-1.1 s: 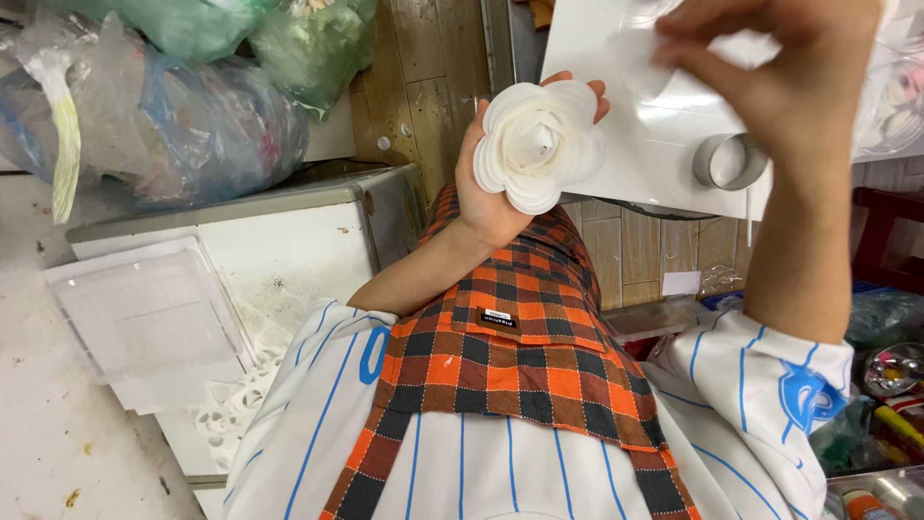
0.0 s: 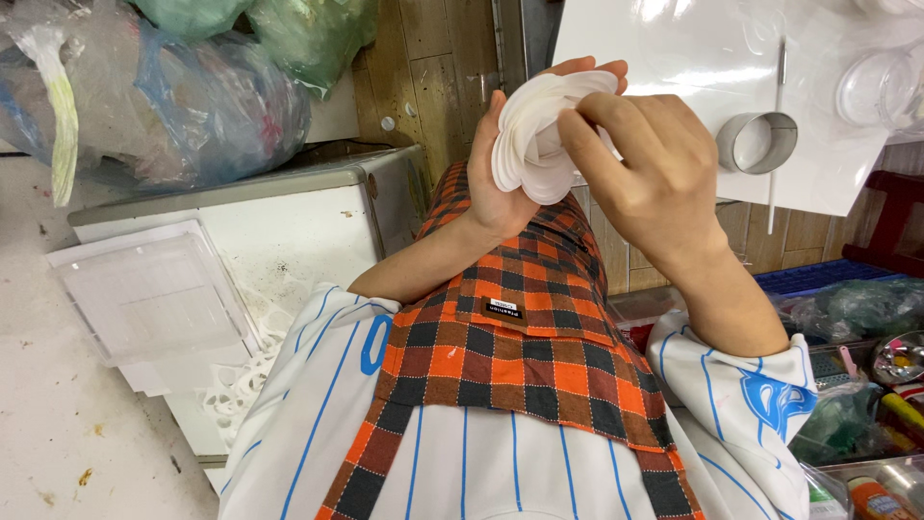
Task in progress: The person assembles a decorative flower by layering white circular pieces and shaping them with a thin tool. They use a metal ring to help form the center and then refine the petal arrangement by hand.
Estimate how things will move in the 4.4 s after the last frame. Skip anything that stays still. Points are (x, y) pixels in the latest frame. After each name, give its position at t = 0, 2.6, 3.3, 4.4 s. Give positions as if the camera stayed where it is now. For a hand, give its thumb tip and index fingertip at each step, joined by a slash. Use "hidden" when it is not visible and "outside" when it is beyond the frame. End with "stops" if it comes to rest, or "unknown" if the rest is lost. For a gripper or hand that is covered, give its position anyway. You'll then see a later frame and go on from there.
white layered flower: (549, 134) (560, 128) (564, 123) (556, 136)
left hand: (492, 94)/(588, 73) (485, 79)/(584, 52) (480, 98)/(575, 61) (495, 104)/(586, 81)

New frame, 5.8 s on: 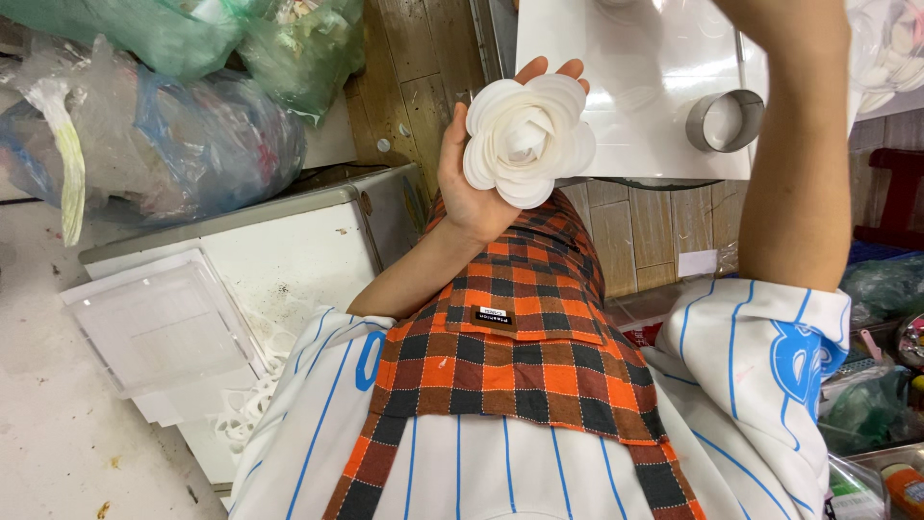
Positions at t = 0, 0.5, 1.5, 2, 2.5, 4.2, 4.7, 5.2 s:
left hand: (459, 100)/(545, 61) (462, 96)/(549, 58) (448, 108)/(531, 63) (449, 106)/(533, 65) (473, 103)/(551, 79) (452, 93)/(538, 57) (451, 94)/(536, 57) (448, 91)/(531, 54)

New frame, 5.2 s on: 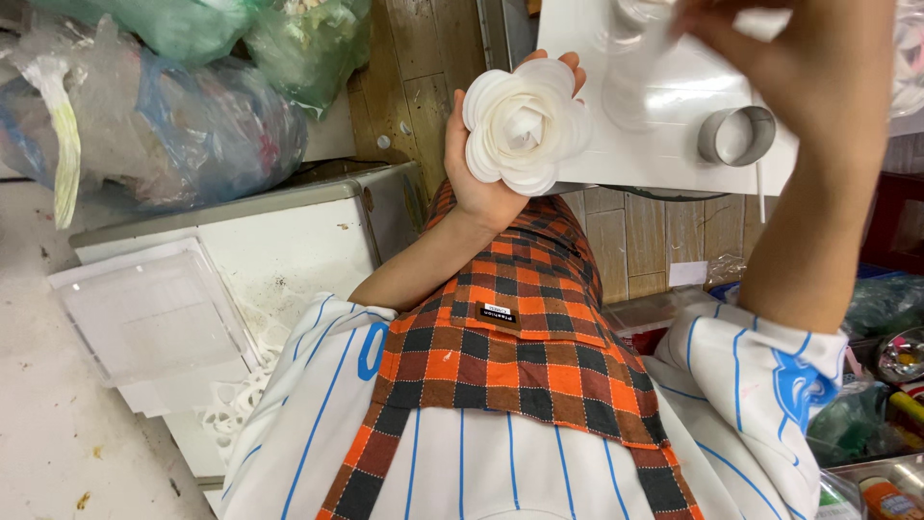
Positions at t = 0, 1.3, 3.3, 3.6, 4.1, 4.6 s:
white layered flower: (524, 127) (517, 133) (530, 108) (526, 104) (525, 109) (528, 114)
left hand: (459, 88)/(543, 56) (451, 116)/(540, 78) (451, 97)/(532, 67) (441, 117)/(516, 57) (451, 132)/(514, 68) (456, 132)/(523, 65)

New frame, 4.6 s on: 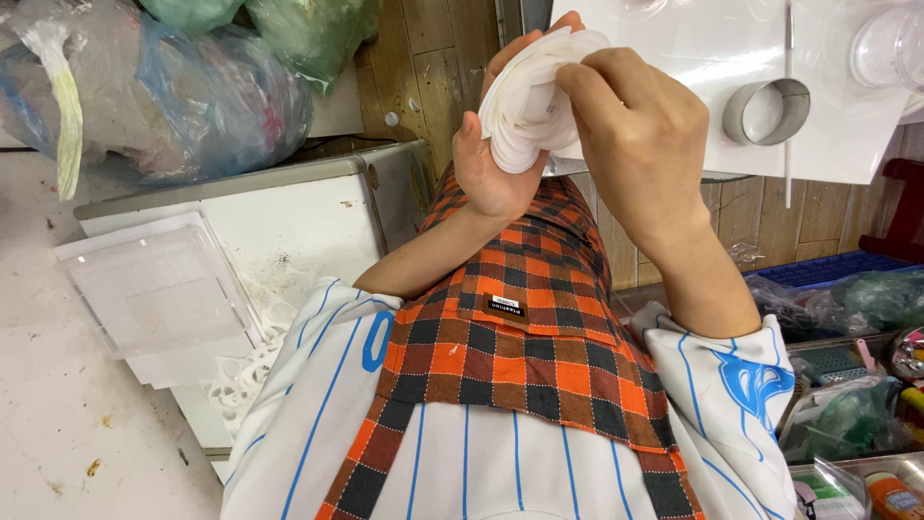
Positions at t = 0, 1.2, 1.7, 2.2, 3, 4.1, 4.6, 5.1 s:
white layered flower: (537, 98) (573, 99) (567, 98) (550, 79) (546, 81) (564, 99) (552, 93) (537, 78)
white round petal piece: hidden hidden hidden (656, 14) (574, 64) hidden hidden hidden
left hand: (461, 117)/(534, 45) (472, 77)/(563, 50) (466, 79)/(559, 44) (456, 82)/(532, 36) (458, 115)/(522, 37) (460, 79)/(546, 29) (452, 80)/(535, 31) (447, 76)/(529, 42)

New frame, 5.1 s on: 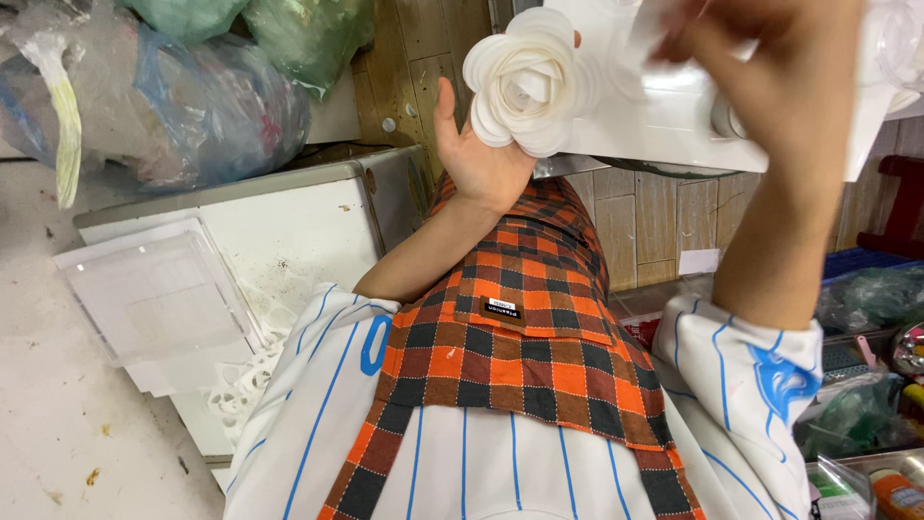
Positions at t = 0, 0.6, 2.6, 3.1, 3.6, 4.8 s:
white layered flower: (528, 84) (530, 85) (538, 101) (538, 117) (543, 121) (551, 122)
left hand: (439, 83)/(520, 48) (440, 106)/(495, 56) (490, 81)/(552, 36) (452, 76)/(564, 56) (453, 88)/(552, 71) (469, 106)/(548, 75)

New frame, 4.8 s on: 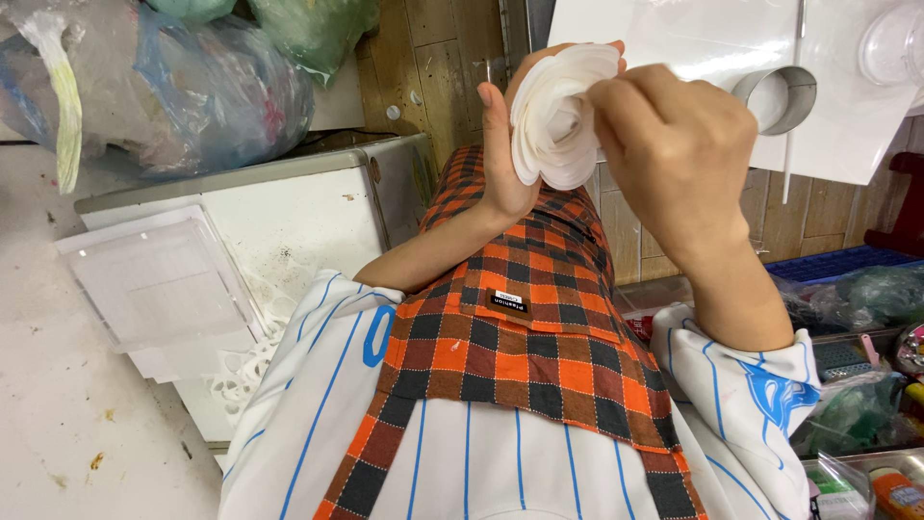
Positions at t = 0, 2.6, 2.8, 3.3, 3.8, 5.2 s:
white layered flower: (563, 116) (593, 116) (596, 120) (596, 122) (594, 117) (585, 122)
white round petal piece: hidden hidden (719, 49) (645, 88) (630, 93) (607, 103)
left hand: (480, 98)/(561, 67) (531, 98)/(579, 98) (535, 94)/(594, 89) (537, 95)/(589, 66) (530, 95)/(573, 64) (529, 93)/(588, 76)

